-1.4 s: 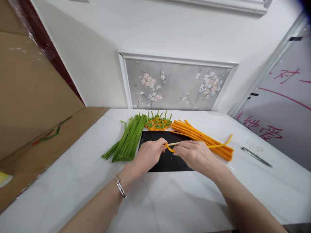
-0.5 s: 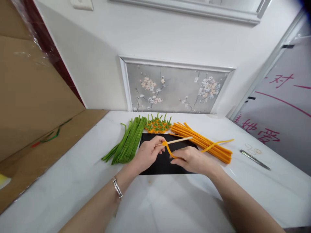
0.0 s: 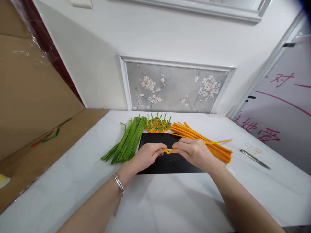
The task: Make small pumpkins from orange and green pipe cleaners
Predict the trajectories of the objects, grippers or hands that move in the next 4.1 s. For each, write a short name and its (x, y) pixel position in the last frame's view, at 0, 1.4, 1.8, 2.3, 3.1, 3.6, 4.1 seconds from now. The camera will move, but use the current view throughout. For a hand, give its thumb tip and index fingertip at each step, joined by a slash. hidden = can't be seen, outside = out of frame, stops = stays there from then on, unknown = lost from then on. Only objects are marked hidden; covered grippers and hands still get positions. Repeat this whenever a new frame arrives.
orange pipe cleaner: (170, 151) (171, 152) (175, 150) (173, 149) (175, 155) (177, 155) (168, 149)
thin wooden stick: (169, 150) (171, 147) (182, 157) (180, 146) (180, 141) (181, 141) (172, 141)
left hand: (163, 151)/(169, 150) (163, 148)/(170, 146) (167, 154)/(175, 155) (166, 148)/(173, 143) (165, 147)/(170, 148) (164, 148)/(169, 144) (164, 146)/(168, 145)
right hand: (173, 149)/(173, 149) (174, 152)/(174, 154) (177, 145)/(176, 148) (174, 156)/(179, 162) (172, 140)/(172, 148) (173, 139)/(173, 148) (169, 153)/(170, 158)

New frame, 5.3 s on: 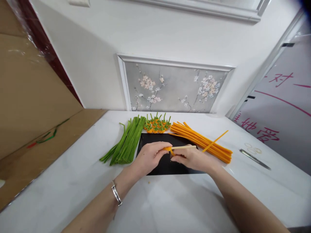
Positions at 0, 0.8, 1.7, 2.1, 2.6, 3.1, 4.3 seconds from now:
orange pipe cleaner: (171, 151) (173, 147) (171, 155) (171, 156) (178, 150) (173, 150) (174, 153)
thin wooden stick: (178, 148) (178, 153) (175, 145) (173, 145) (181, 156) (180, 150) hidden
left hand: (166, 150)/(172, 148) (166, 153)/(172, 153) (166, 148)/(170, 143) (165, 148)/(169, 144) (169, 156)/(173, 155) (170, 152)/(174, 148) (170, 154)/(173, 153)
right hand: (173, 157)/(175, 163) (177, 143)/(174, 144) (174, 163)/(183, 168) (177, 162)/(185, 170) (179, 144)/(180, 146) (177, 152)/(184, 159) (179, 151)/(178, 152)

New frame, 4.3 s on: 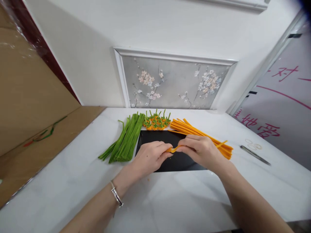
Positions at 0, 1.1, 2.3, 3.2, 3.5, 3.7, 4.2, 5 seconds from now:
orange pipe cleaner: (174, 150) (174, 151) (174, 144) (167, 152) (170, 148) (172, 144) (171, 143) (168, 149)
thin wooden stick: hidden (179, 148) (178, 154) (170, 143) (174, 148) (176, 151) (176, 148) (171, 142)
left hand: (170, 151)/(173, 150) (170, 148)/(172, 147) (167, 149)/(171, 151) (163, 144)/(167, 142) (164, 146)/(169, 146) (167, 150)/(171, 148) (168, 147)/(170, 145) (164, 142)/(166, 139)
right hand: (179, 148)/(177, 149) (175, 158)/(179, 165) (179, 133)/(177, 136) (174, 160)/(182, 168) (176, 144)/(173, 145) (178, 136)/(176, 139) (177, 139)/(175, 143) (171, 159)/(182, 166)

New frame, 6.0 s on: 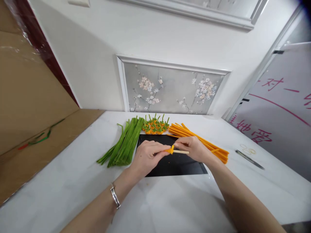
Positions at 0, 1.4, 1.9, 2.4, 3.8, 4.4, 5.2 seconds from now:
orange pipe cleaner: (171, 150) (164, 152) (171, 150) (167, 153) (171, 151) (167, 156) (171, 148)
thin wooden stick: (177, 151) (166, 143) (175, 153) (176, 154) (176, 154) (169, 147) (175, 152)
left hand: (168, 151)/(171, 149) (160, 146)/(164, 145) (165, 154)/(169, 152) (168, 155)/(171, 149) (165, 152)/(169, 153) (161, 148)/(166, 147) (165, 152)/(170, 153)
right hand: (174, 145)/(177, 152) (171, 160)/(174, 169) (176, 144)/(173, 146) (173, 149)/(178, 156) (174, 144)/(173, 147) (171, 161)/(180, 168) (176, 142)/(173, 144)

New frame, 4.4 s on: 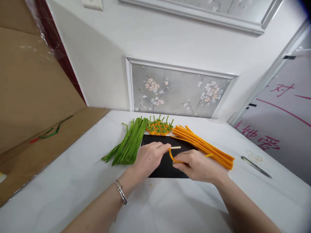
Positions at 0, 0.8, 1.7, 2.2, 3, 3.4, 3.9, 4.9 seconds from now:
orange pipe cleaner: (172, 157) (176, 149) (171, 155) (176, 151) (173, 155) (172, 155) (175, 152) (173, 154)
thin wooden stick: (173, 148) (180, 154) (174, 150) (179, 156) (175, 147) (174, 150) (179, 155) (175, 149)
left hand: (165, 148)/(170, 148) (169, 153)/(174, 154) (167, 150)/(171, 151) (173, 155)/(173, 156) (168, 149)/(171, 145) (168, 151)/(171, 148) (174, 155)/(174, 154) (169, 150)/(172, 146)
right hand: (175, 162)/(184, 170) (180, 143)/(178, 146) (176, 159)/(179, 165) (182, 145)/(179, 148) (177, 165)/(188, 172) (179, 159)/(183, 166) (181, 144)/(178, 148) (178, 160)/(182, 168)

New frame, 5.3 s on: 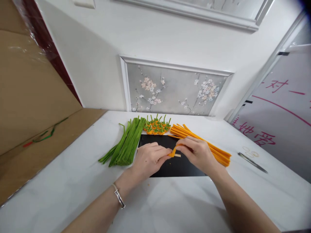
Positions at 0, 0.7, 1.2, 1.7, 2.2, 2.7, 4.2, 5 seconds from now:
orange pipe cleaner: (173, 152) (171, 156) (170, 154) (168, 156) (165, 155) (167, 154) (169, 153) (173, 153)
thin wooden stick: (177, 155) (174, 148) (173, 153) (173, 154) (172, 154) (172, 153) (170, 148) (176, 155)
left hand: (171, 154)/(172, 153) (167, 151)/(172, 149) (168, 154)/(171, 155) (170, 157)/(165, 164) (167, 157)/(169, 160) (170, 160)/(177, 154) (164, 150)/(167, 154) (170, 157)/(169, 162)
right hand: (178, 145)/(176, 149) (175, 156)/(179, 161) (174, 151)/(175, 156) (174, 153)/(175, 157) (176, 154)/(176, 156) (177, 153)/(174, 152) (175, 160)/(181, 168) (175, 146)/(174, 150)

